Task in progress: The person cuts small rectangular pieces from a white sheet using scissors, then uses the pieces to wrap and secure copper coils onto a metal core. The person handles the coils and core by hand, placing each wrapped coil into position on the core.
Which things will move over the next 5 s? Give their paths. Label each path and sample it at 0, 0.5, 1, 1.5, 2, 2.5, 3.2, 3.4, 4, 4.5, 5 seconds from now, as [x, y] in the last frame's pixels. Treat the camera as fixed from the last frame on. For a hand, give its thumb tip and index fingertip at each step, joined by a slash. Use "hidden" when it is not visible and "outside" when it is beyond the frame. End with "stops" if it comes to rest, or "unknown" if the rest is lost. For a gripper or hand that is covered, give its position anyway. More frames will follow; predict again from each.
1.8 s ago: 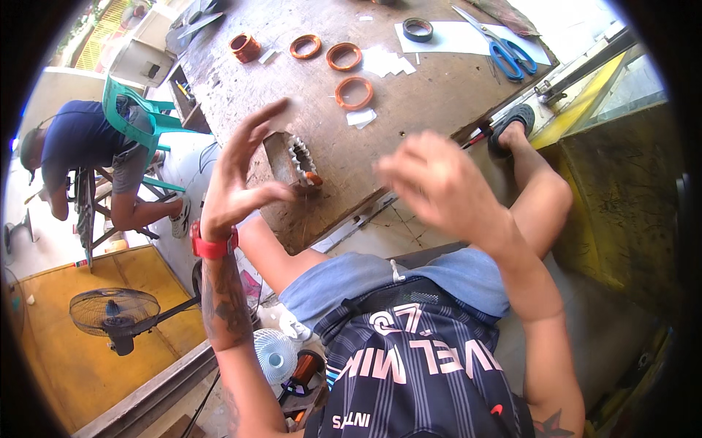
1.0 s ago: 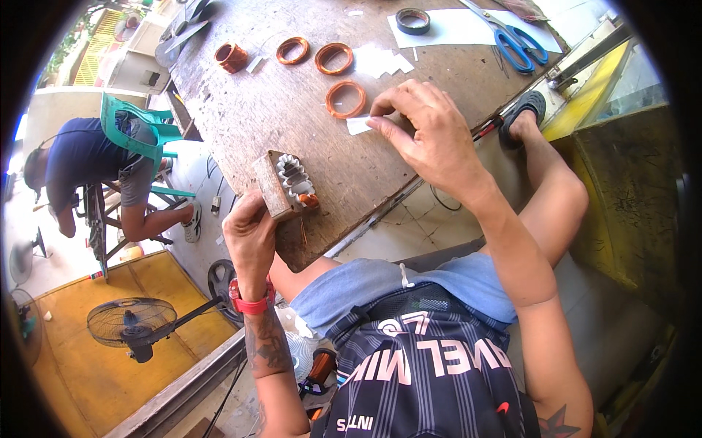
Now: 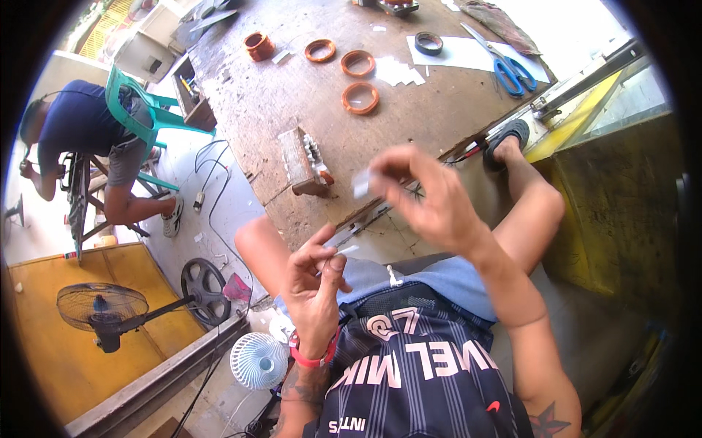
copper wire coil: [358, 64] [358, 64] [358, 64] [358, 64] [346, 77] [335, 91] [325, 99] [323, 106] [351, 126] [353, 141] [348, 153]
small white paper piece: [362, 184] [352, 250] [401, 82] hidden hidden hidden hidden hidden hidden hidden hidden
folded white paper strip: [348, 251] [342, 256] [250, 191] [260, 197] hidden hidden hidden hidden hidden hidden hidden
left hand: [337, 260]/[327, 251] [340, 270]/[323, 255] [265, 178]/[258, 166] [265, 192]/[267, 176] [254, 157]/[239, 137] [328, 110]/[305, 90] [319, 104]/[309, 102] [313, 108]/[306, 105] [339, 123]/[338, 114] [340, 141]/[353, 122] [331, 153]/[348, 128]
right hand: [374, 190]/[372, 169] [363, 264]/[356, 247] [402, 93]/[405, 80] [398, 100]/[403, 89] [348, 94]/[338, 85] [337, 89]/[331, 73] [350, 82]/[331, 64] [334, 97]/[327, 86] [384, 97]/[373, 67] [364, 161]/[360, 143] [350, 172]/[341, 160]

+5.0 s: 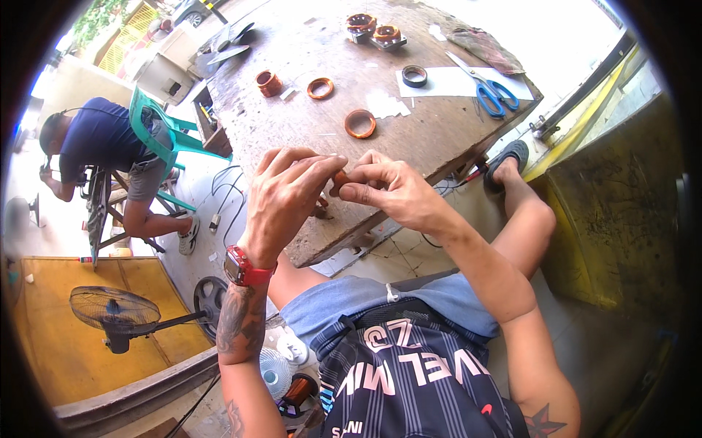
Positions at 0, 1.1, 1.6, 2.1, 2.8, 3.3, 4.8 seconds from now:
metal stator core: [319, 205] [319, 205] [319, 205] [319, 205] [299, 193] [295, 200] [299, 203]
copper wire coil: [340, 180] [325, 184] [334, 194] [335, 196] [341, 183] [339, 186] [319, 192]
left hand: [326, 180]/[339, 159] [327, 203]/[293, 189] [321, 192]/[326, 170] [320, 193]/[319, 173] [281, 214]/[284, 202] [278, 209]/[281, 199] [288, 218]/[299, 201]
right hand: [339, 196]/[335, 186] [339, 213]/[335, 197] [346, 216]/[338, 201] [345, 215]/[333, 201] [358, 198]/[349, 192] [357, 200]/[351, 193] [339, 203]/[329, 193]

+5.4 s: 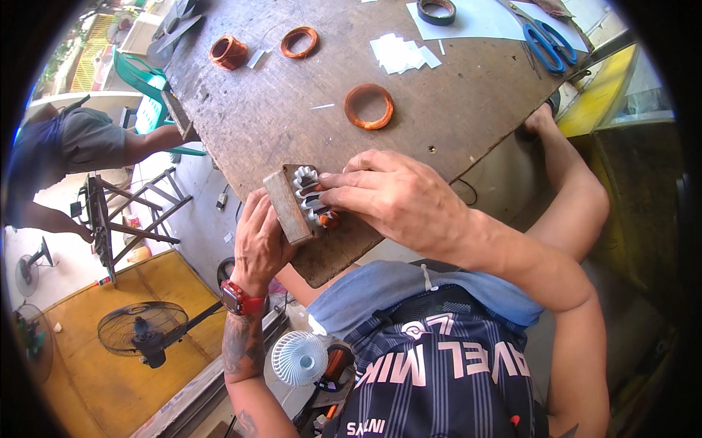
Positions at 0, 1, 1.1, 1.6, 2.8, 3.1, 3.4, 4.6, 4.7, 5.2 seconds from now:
metal stator core: [297, 203] [296, 198] [299, 197] [300, 189] [296, 188] [300, 183] [302, 200] stops
small white paper piece: hidden hidden hidden hidden hidden hidden hidden [445, 204] [440, 203] [426, 230]
white paper rectangle: hidden hidden hidden hidden hidden hidden [452, 86] [444, 104] stops
left hand: [294, 221]/[293, 195] [283, 218]/[275, 200] [283, 221]/[277, 201] [297, 207]/[293, 184] [298, 194]/[300, 179] [276, 201]/[280, 185] [451, 211]/[453, 163] [426, 206]/[422, 190] [426, 212]/[420, 193] [415, 242]/[407, 208]
right hand: [351, 204]/[335, 192] [334, 194]/[330, 183] [333, 195]/[328, 181] [332, 185]/[329, 178] [329, 186]/[328, 166] [380, 138]/[385, 110] [456, 129]/[456, 88] [462, 195]/[453, 179] [448, 200]/[439, 186] [434, 245]/[432, 216]

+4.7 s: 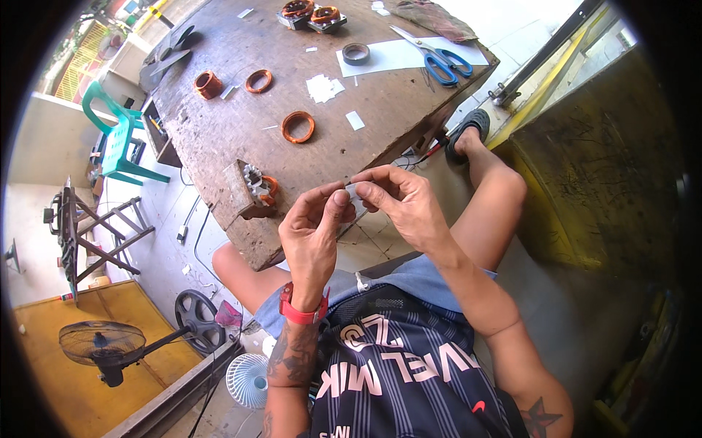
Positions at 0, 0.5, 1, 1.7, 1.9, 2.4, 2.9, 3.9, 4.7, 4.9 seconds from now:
small white paper piece: [354, 193] [341, 209] [339, 229] [327, 230] [316, 255] [298, 152] hidden hidden [266, 190] [266, 190]
left hand: [342, 197]/[339, 187] [332, 216]/[326, 195] [331, 239]/[327, 223] [319, 240]/[314, 229] [311, 265]/[303, 250] [243, 215]/[233, 200] [270, 229]/[247, 218] [264, 227]/[246, 202] [268, 234]/[251, 207] [262, 236]/[248, 206]
right hand: [360, 189]/[354, 181] [348, 220]/[345, 197] [346, 232]/[346, 221] [330, 237]/[331, 221] [324, 261]/[320, 247] [302, 164]/[296, 151] [283, 193]/[277, 172] [346, 139]/[348, 130] [283, 208]/[276, 194] [285, 207]/[276, 196]

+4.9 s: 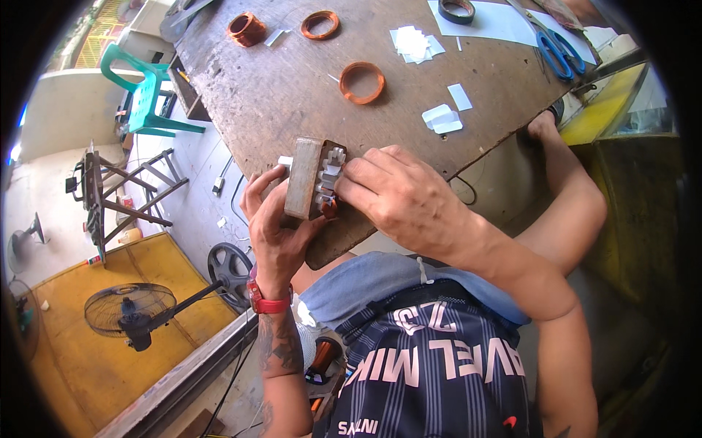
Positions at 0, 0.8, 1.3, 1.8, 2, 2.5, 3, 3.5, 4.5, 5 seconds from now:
metal stator core: [314, 180] [314, 177] [315, 176] [316, 171] [316, 171] [316, 171] [310, 161] [308, 174] [308, 162] [307, 163]
copper wire coil: hidden [346, 175] [348, 177] [345, 181] [345, 181] [345, 181] hidden hidden [337, 165] [339, 169]
small white paper piece: [332, 171] [341, 193] [340, 192] hidden hidden hidden hidden hidden hidden hidden
curled white paper piece: [285, 161] [285, 161] [285, 161] [285, 161] [280, 169] [359, 288] [300, 217] [260, 165] [360, 155] [354, 160]
left hand: [318, 217]/[303, 182] [323, 216]/[304, 180] [325, 213]/[304, 178] [274, 174]/[271, 147] [271, 181]/[266, 167] [330, 268]/[325, 266] [300, 165]/[311, 143] [258, 167]/[252, 159] [315, 168]/[305, 135] [317, 169]/[307, 136]
right hand: [356, 196]/[344, 181] [356, 203]/[353, 187] [367, 220]/[353, 193] [371, 204]/[363, 175] [370, 215]/[368, 187] [379, 285]/[368, 280] [348, 174]/[354, 155] [339, 170]/[347, 153] [357, 170]/[356, 140] [352, 170]/[349, 151]

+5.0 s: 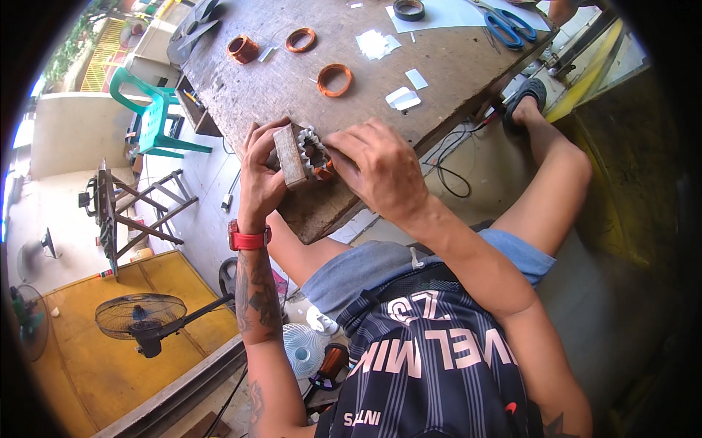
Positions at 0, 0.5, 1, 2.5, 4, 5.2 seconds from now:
left hand: [307, 159]/[297, 134] [311, 162]/[301, 135] [313, 164]/[302, 139] [314, 164]/[303, 141] [315, 136]/[267, 105] [321, 188]/[300, 116]
right hand: [334, 153]/[330, 137] [351, 162]/[336, 138] [345, 165]/[329, 142] [332, 158]/[331, 140] [312, 191]/[335, 133] [335, 193]/[329, 144]

